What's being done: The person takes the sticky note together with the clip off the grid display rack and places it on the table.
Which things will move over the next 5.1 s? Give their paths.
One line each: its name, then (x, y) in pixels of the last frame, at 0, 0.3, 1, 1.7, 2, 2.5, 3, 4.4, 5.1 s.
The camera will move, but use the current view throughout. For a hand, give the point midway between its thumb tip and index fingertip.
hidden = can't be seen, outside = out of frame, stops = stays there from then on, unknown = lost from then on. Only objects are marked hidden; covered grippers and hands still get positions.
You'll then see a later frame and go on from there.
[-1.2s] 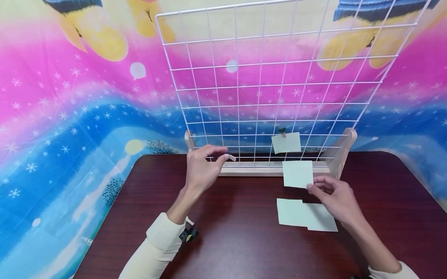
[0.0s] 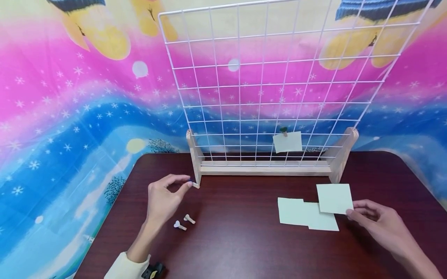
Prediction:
pale green sticky note: (335, 198) (340, 203) (350, 210) (355, 216) (354, 217) (356, 220) (347, 218) stops
small wooden clip with blue top: (194, 185) (185, 196) (172, 220) (175, 230) (174, 231) (174, 231) (174, 232) (174, 232) hidden
left hand: (192, 181) (183, 192) (173, 216) (174, 226) (174, 228) (174, 229) (173, 220) (208, 184) (231, 165)
right hand: (351, 207) (357, 211) (367, 216) (371, 226) (371, 228) (374, 228) (369, 220) (325, 186) (317, 172)

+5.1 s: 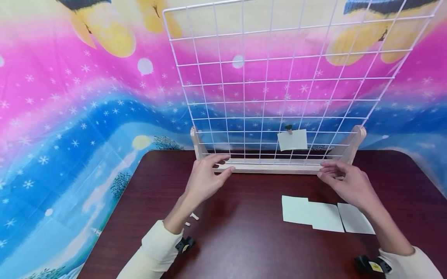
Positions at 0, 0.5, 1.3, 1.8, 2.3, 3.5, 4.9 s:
pale green sticky note: (293, 140) (293, 140) (293, 140) (293, 140) (293, 140) (295, 141) (312, 155)
small wooden clip with green top: (289, 129) (289, 129) (289, 129) (289, 129) (289, 130) (286, 132) (280, 139)
left hand: (234, 163) (250, 150) (276, 138) (291, 131) (298, 130) (292, 130) (281, 137)
right hand: (322, 171) (319, 162) (312, 151) (308, 147) (308, 147) (304, 149) (324, 166)

